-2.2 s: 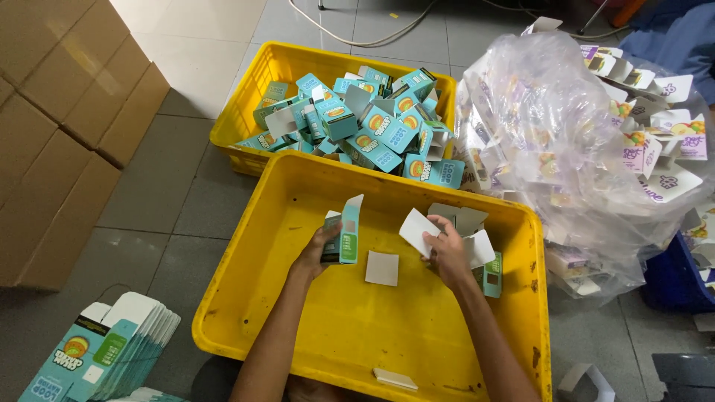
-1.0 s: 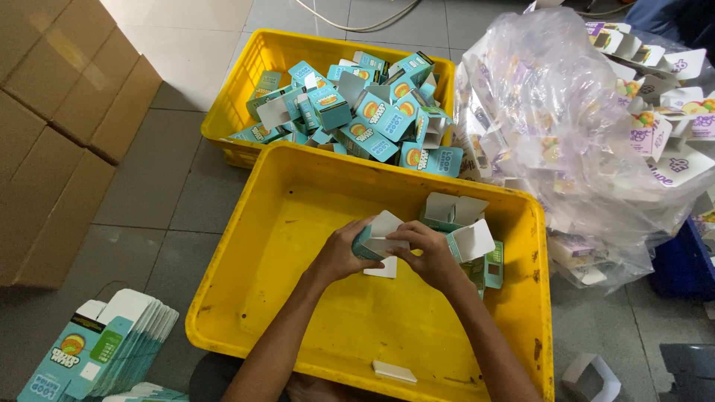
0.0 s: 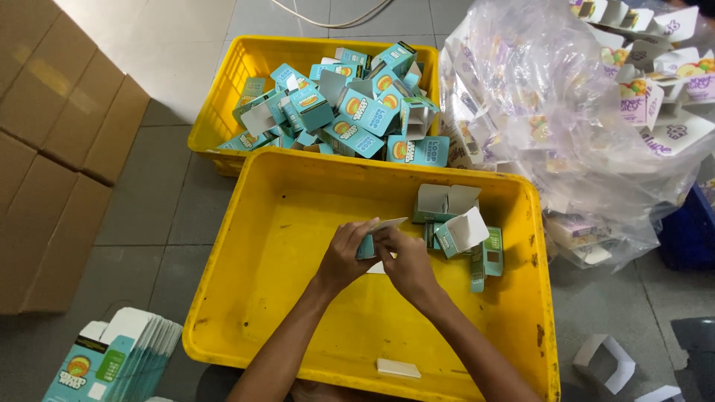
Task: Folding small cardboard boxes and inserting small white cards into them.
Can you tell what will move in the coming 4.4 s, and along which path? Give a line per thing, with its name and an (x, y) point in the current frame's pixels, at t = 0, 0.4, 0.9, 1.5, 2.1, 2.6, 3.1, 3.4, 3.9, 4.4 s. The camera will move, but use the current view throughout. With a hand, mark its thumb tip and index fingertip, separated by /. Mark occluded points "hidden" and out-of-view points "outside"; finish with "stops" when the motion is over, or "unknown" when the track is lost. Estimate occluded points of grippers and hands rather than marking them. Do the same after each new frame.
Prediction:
small teal cardboard box: (374, 239) (356, 229) (365, 241) (372, 245) (374, 247) (367, 230) (303, 88) (335, 65) stops
small teal cardboard box: (459, 232) (459, 232) (459, 232) (459, 232) (459, 232) (459, 232) (459, 232) (459, 232) (424, 233) (314, 221)
small white card: (377, 266) (377, 266) (377, 266) (377, 266) (377, 266) (377, 266) (377, 266) (365, 260) (350, 274) (372, 254)
left hand: (388, 252)/(379, 218) (375, 239)/(348, 220) (380, 243)/(359, 232) (384, 248)/(364, 237) (385, 253)/(372, 243) (381, 262)/(365, 221) (328, 191)/(282, 164) (430, 254)/(414, 210) (423, 255)/(413, 216) (324, 244)/(305, 217)
right hand: (379, 245)/(373, 237) (382, 232)/(387, 227) (375, 246)/(372, 243) (375, 252)/(365, 253) (365, 255)/(372, 265) (383, 233)/(390, 234) (380, 261)/(392, 246) (366, 272)/(375, 247) (380, 255)/(382, 253) (383, 242)/(388, 237)

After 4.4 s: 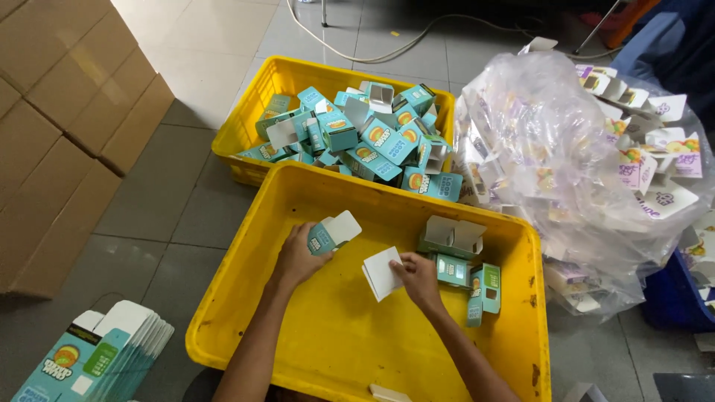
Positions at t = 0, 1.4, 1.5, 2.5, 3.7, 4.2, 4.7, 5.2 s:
small teal cardboard box: (331, 233) (352, 258) (352, 256) (371, 257) (370, 250) (385, 258) stops
small white card: (383, 272) (398, 244) (398, 244) (379, 256) hidden hidden hidden hidden
left hand: (334, 258)/(318, 229) (355, 267)/(347, 241) (354, 263)/(347, 241) (374, 284)/(367, 245) (379, 263)/(366, 244) (377, 265)/(375, 250) (370, 260)/(371, 243) (379, 262)/(373, 246)
right hand: (390, 263)/(394, 259) (398, 255)/(406, 232) (400, 255)/(407, 235) (378, 276)/(372, 250) (383, 265)/(384, 260) (396, 258)/(401, 259) (394, 268)/(407, 266) (400, 267)/(395, 276)

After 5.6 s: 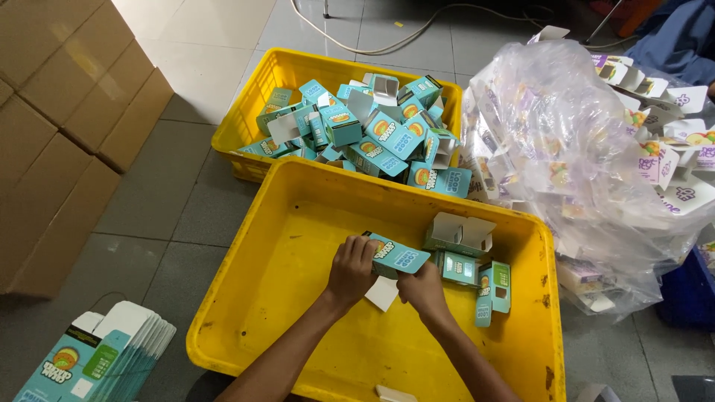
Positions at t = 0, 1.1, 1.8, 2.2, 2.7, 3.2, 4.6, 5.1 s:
small teal cardboard box: (394, 257) (394, 260) (394, 255) (387, 248) (386, 257) (391, 264) (385, 255) (383, 189)
left hand: (381, 260)/(377, 245) (376, 257)/(382, 244) (376, 252)/(382, 242) (387, 255)/(378, 237) (397, 265)/(384, 245) (397, 270)/(386, 252) (400, 263)/(378, 246) (376, 292)/(355, 228)
right hand: (401, 270)/(396, 276) (397, 278)/(394, 269) (397, 264)/(388, 282) (391, 262)/(391, 253) (396, 259)/(384, 260) (391, 271)/(392, 237) (405, 256)/(395, 262) (437, 245)/(434, 211)

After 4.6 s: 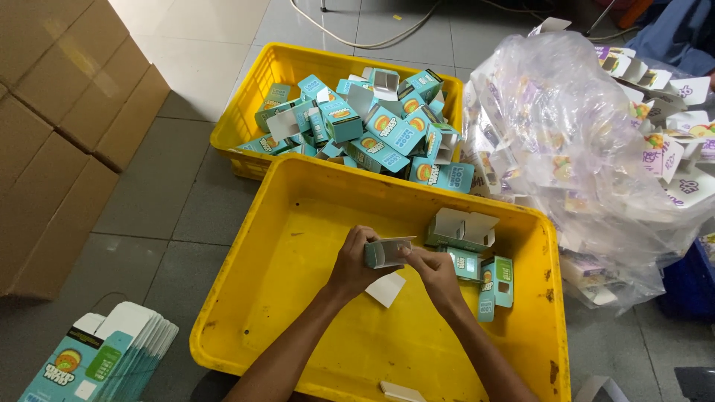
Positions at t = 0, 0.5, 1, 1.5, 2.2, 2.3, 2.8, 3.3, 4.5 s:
small teal cardboard box: (387, 252) (384, 186) (347, 155) (352, 123) (340, 129) stops
small teal cardboard box: (447, 227) (447, 227) (447, 227) (447, 227) (457, 231) (461, 233) (351, 229) (355, 252) (383, 249)
small white card: (385, 288) (385, 288) (383, 283) (386, 282) (376, 286) (376, 287) (382, 281) (392, 254) hidden
left hand: (401, 261)/(379, 244) (377, 290)/(356, 226) (368, 260)/(349, 237) (357, 179)/(350, 149) (447, 248)/(435, 222) (451, 249)/(442, 226) (347, 250)/(330, 229) (344, 271)/(344, 246) (381, 268)/(374, 247)
right hand: (406, 254)/(397, 260) (439, 243)/(436, 208) (381, 309)/(395, 271) (386, 307)/(396, 268) (393, 305)/(394, 295) (391, 307)/(395, 292) (387, 303)/(393, 266) (402, 271)/(401, 250) (372, 284)/(373, 251)

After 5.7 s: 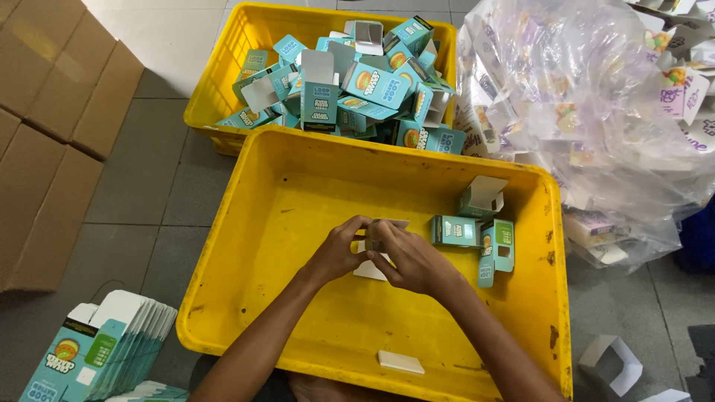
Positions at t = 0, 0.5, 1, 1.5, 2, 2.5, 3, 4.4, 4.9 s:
small teal cardboard box: (382, 233) (382, 233) (375, 218) (381, 220) (384, 225) (384, 223) (382, 222) (387, 224) (372, 204)
left hand: (376, 255)/(375, 230) (374, 255)/(376, 229) (369, 235)/(360, 211) (369, 237)/(364, 214) (370, 239)/(368, 217) (372, 239)/(368, 216) (374, 237)/(371, 212) (370, 236)/(370, 211) (369, 228)/(353, 211)
right hand: (372, 253)/(377, 242) (369, 254)/(371, 244) (396, 220)/(404, 205) (382, 227)/(386, 218) (379, 231)/(379, 223) (378, 233)/(380, 224) (376, 232)/(377, 223) (380, 235)/(391, 210) (406, 205)/(400, 208)

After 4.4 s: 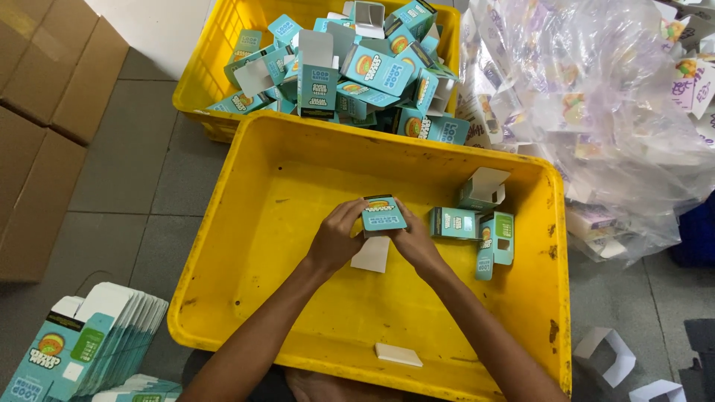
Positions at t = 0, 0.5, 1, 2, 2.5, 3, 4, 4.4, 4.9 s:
small teal cardboard box: (382, 216) (367, 196) (208, 75) (215, 104) stops
small teal cardboard box: (456, 223) (456, 223) (456, 223) (412, 192) (337, 202) (369, 225) (366, 233) stops
small white card: (371, 254) (371, 254) (371, 254) (369, 256) (389, 214) (376, 223) hidden hidden hidden
left hand: (366, 229)/(367, 204) (366, 221)/(350, 203) (262, 97)/(180, 71) (397, 219)/(381, 180) (324, 236)/(312, 199) (355, 240)/(361, 214) (367, 248)/(365, 233) stops
right hand: (378, 229)/(388, 203) (405, 198)/(398, 201) (380, 262)/(384, 229) (366, 271)/(365, 249) (390, 220)/(390, 201) (383, 228)/(378, 214) (376, 247)/(363, 233) (381, 249)/(369, 238) (388, 252)/(370, 242)

